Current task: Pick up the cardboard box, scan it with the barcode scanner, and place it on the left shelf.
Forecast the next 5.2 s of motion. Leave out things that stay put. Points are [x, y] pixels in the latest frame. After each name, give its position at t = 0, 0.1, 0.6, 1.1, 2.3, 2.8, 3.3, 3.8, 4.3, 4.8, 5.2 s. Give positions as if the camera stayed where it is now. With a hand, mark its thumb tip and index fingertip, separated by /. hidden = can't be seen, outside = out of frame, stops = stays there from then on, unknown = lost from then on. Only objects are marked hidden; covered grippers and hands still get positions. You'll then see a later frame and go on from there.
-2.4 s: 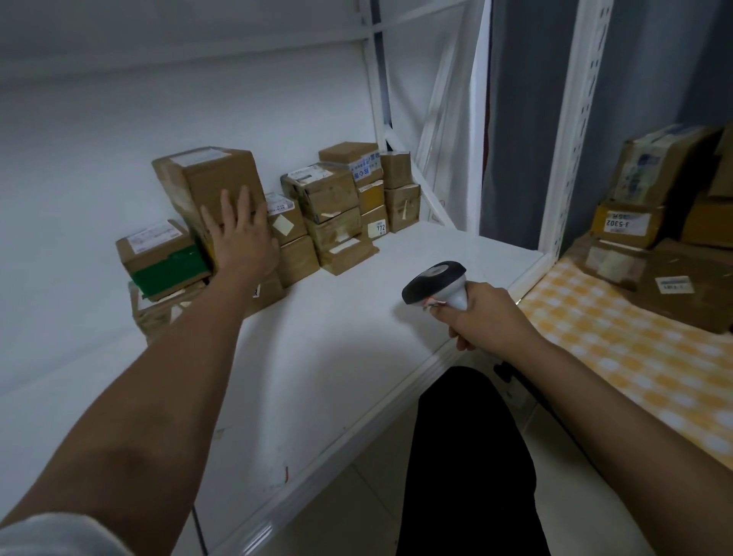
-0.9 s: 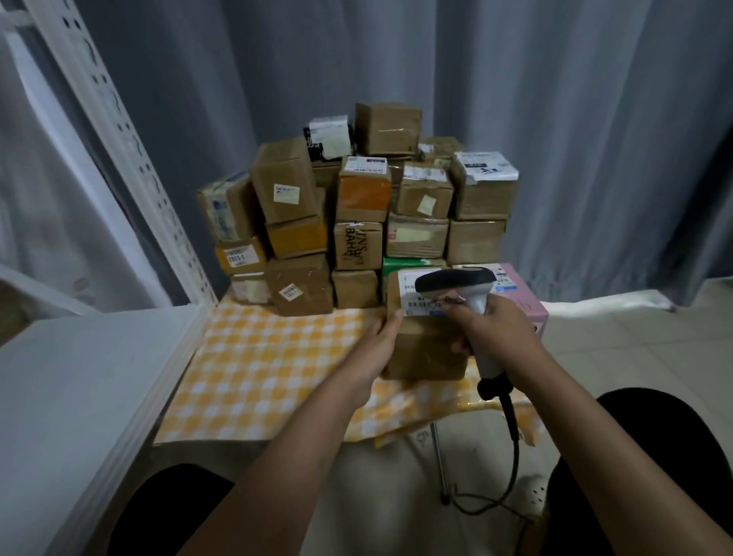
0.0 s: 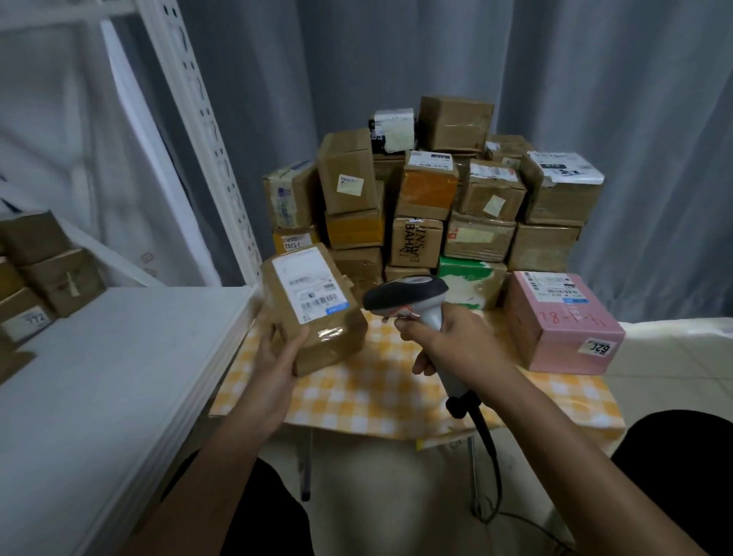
handheld barcode scanner: [415, 300] [407, 302] [383, 302] [387, 300] [299, 298] [282, 305] [289, 301] [335, 300] [552, 264] [594, 288] [574, 301]
brown box with white and blue label: [314, 307] [312, 310] [302, 310] [304, 314] [98, 334] [100, 306] [103, 282] [129, 281] stops
pink box: [561, 320] [561, 320] [561, 320] [561, 320] [561, 320] [561, 320] [561, 320] [561, 320] [561, 320] [537, 331] [507, 340]
left hand: [311, 326]/[292, 311] [321, 336]/[293, 320] [322, 346]/[298, 324] [323, 350]/[298, 326] [82, 315]/[35, 326] [125, 310]/[98, 298] [127, 285]/[105, 275] [214, 329]/[205, 297] [435, 352]/[422, 312] [529, 307]/[505, 301] [485, 319]/[480, 319]
right hand: [399, 319]/[405, 330] [392, 319]/[397, 330] [369, 324]/[379, 346] [373, 322]/[380, 340] [286, 316]/[292, 329] [271, 324]/[277, 334] [278, 317]/[284, 330] [326, 315]/[330, 328] [530, 277]/[539, 296] [573, 302]/[578, 318] [555, 314]/[556, 328]

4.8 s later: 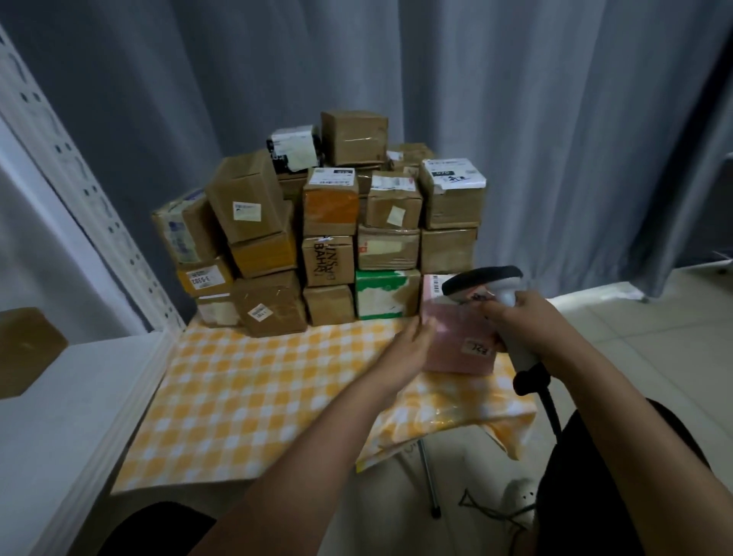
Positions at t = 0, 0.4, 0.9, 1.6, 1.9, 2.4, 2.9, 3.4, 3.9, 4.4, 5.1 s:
handheld barcode scanner: [490, 287] [472, 303] [396, 310] [334, 326] [324, 310] [317, 311] [316, 311] [313, 309] [206, 354] [204, 345] [211, 333]
pink box: [458, 330] [431, 346] [274, 363] [239, 373] [242, 375] [250, 375] [251, 375] [251, 373] outside outside outside
left hand: [437, 313]/[421, 308] [400, 331]/[399, 330] [233, 355]/[248, 353] [211, 371]/[212, 347] [211, 373]/[211, 349] [216, 374]/[206, 349] [217, 375]/[205, 349] [218, 373]/[211, 350] outside outside outside
right hand: [474, 303]/[481, 317] [457, 318]/[461, 331] [380, 324]/[379, 327] [321, 346]/[324, 354] [310, 331]/[317, 344] [309, 338]/[320, 353] [308, 338]/[324, 359] [303, 336]/[310, 348] [197, 377]/[199, 382] [195, 368]/[204, 376] [207, 352]/[209, 354]

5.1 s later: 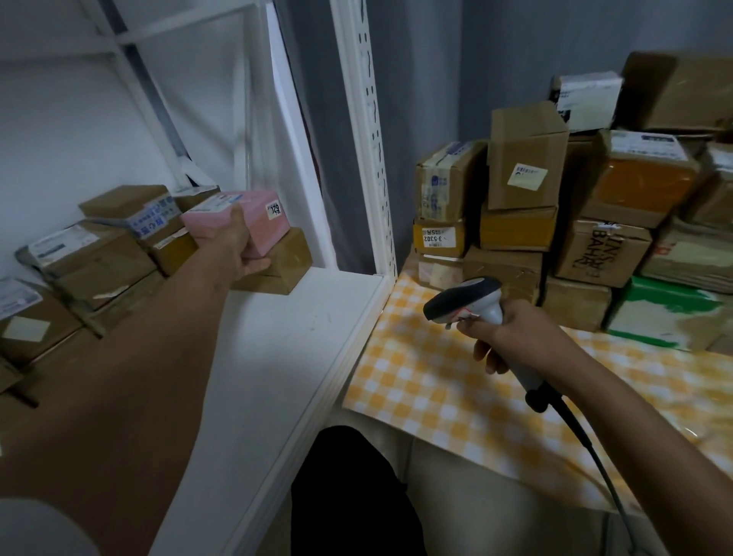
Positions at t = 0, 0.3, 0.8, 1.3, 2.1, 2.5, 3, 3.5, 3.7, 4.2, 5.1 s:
handheld barcode scanner: [471, 304] [489, 298] [595, 299] [570, 290] [597, 340] [570, 340] [562, 326] [577, 287] [553, 293] [536, 293] [356, 318]
small taped brown box marked 2-5-3: [449, 180] [449, 180] [449, 180] [441, 172] [456, 367] [453, 370] [475, 351] [437, 313] [440, 315] [439, 315] [208, 298]
left hand: [241, 199]/[237, 228] [273, 223]/[288, 237] [465, 204]/[418, 148] [446, 165]/[412, 132] [512, 419]/[484, 358] [467, 365]/[447, 359] [483, 374]/[445, 327] [464, 350]/[425, 320] [470, 350]/[425, 320] [467, 350]/[424, 319] [237, 322]/[207, 315]
right hand: [461, 322]/[464, 325] [476, 317]/[478, 322] [574, 317]/[578, 327] [551, 304]/[555, 311] [569, 350]/[567, 361] [544, 349]/[543, 353] [537, 336]/[534, 345] [554, 305]/[554, 316] [532, 312]/[532, 327] [519, 314]/[518, 330] [345, 339]/[359, 351]

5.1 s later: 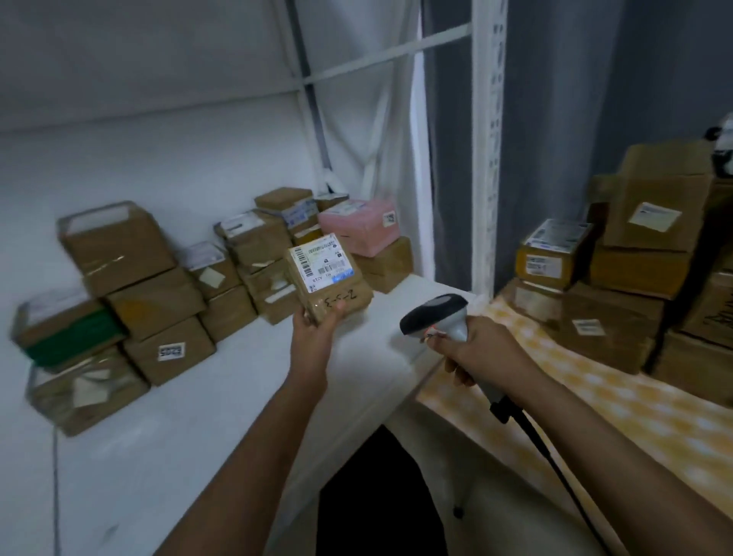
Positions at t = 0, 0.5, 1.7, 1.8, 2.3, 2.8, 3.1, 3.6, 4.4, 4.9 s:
handheld barcode scanner: [441, 318] [411, 330] [411, 332] [414, 332] [429, 328] [447, 325] [553, 308] outside [709, 336] [667, 350]
small taped brown box marked 2-5-3: [328, 279] [199, 228] [192, 232] [193, 231] [199, 237] stops
brown box marked 4-1-15 in red: [661, 196] [661, 196] [661, 196] [661, 196] [661, 196] [661, 196] [661, 196] [661, 196] [511, 300] [523, 358]
left hand: [346, 300]/[323, 292] [203, 224]/[204, 241] [234, 253]/[214, 240] [227, 255]/[205, 242] [254, 268]/[231, 242] [279, 270]/[268, 239] [442, 278]/[446, 247] outside/[652, 126] [539, 330]/[490, 260] [554, 443]/[559, 366]
right hand: [428, 334]/[438, 347] [401, 345]/[412, 360] [400, 346]/[414, 363] [402, 346]/[417, 364] [417, 344]/[432, 361] [435, 343]/[449, 361] [535, 325]/[544, 341] outside [669, 344]/[667, 354] [634, 356]/[634, 370]

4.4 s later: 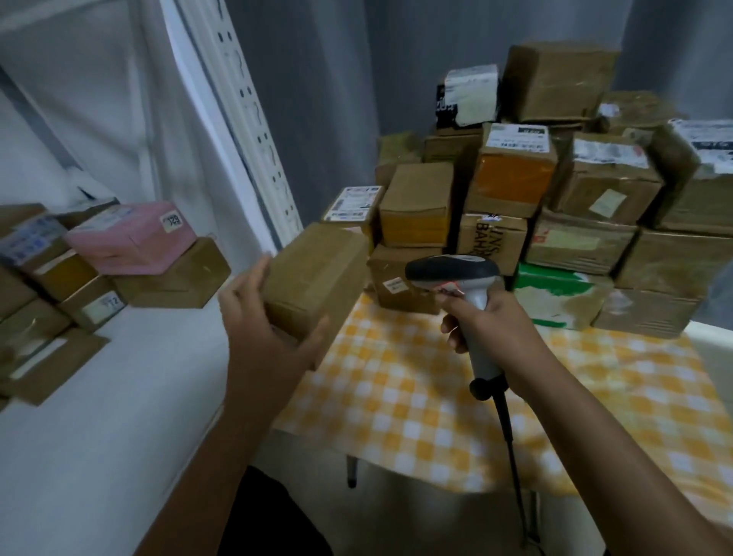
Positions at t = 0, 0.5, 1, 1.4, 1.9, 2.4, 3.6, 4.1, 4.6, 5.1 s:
handheld barcode scanner: [462, 279] [440, 298] [425, 311] [422, 309] [425, 290] [416, 283] [383, 284] [310, 320] [312, 323] [322, 326]
brown box marked 4-1-15 in red: [315, 287] [352, 335] [360, 337] [362, 323] [367, 316] [342, 311] [301, 310] [116, 340] [131, 322] [133, 313]
left hand: [330, 318]/[265, 256] [385, 410]/[370, 339] [340, 335]/[347, 342] [364, 367]/[351, 335] [366, 369]/[352, 337] [350, 355]/[316, 331] [291, 349]/[293, 341] [98, 334]/[108, 349] [156, 337]/[118, 314] [161, 326]/[124, 305]
right hand: [438, 294]/[439, 303] [420, 312]/[423, 324] [403, 324]/[406, 332] [400, 324]/[401, 332] [407, 308]/[407, 319] [394, 301]/[392, 307] [362, 303]/[358, 306] [295, 341]/[294, 347] [298, 344]/[297, 347] [309, 345]/[306, 348]

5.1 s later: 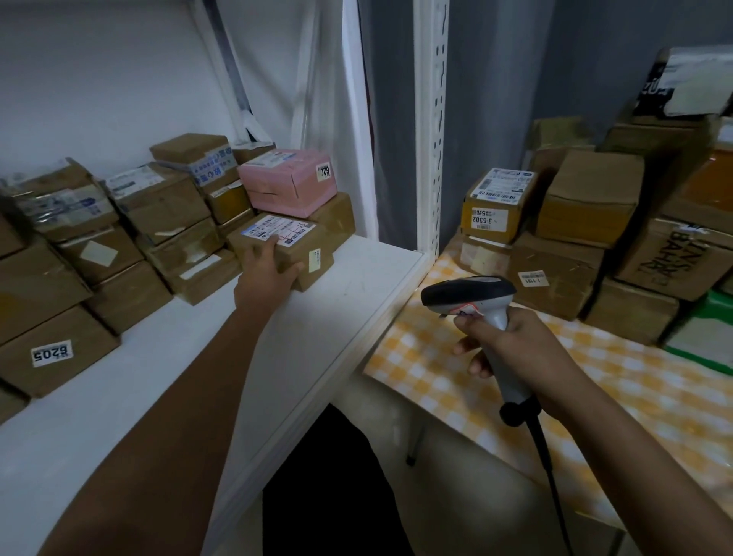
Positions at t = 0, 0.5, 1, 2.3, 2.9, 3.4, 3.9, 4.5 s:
handheld barcode scanner: [475, 299] [553, 300] [624, 311] [581, 328] [603, 301] [577, 292] [584, 289] [581, 272]
small yellow box with white labels: [498, 205] [498, 205] [498, 205] [469, 334] [484, 316] [483, 317] [486, 317] [480, 320]
left hand: [301, 263]/[274, 237] [405, 281]/[395, 247] [527, 211]/[483, 165] [470, 339]/[454, 328] [467, 341]/[452, 304] [489, 335]/[445, 295] [489, 334]/[447, 297] [459, 330]/[451, 312]
right hand: [458, 315]/[453, 317] [532, 316]/[533, 320] [597, 324]/[597, 332] [559, 340]/[557, 350] [577, 319]/[576, 332] [556, 311]/[566, 336] [568, 306]/[568, 327] [558, 293]/[557, 308]

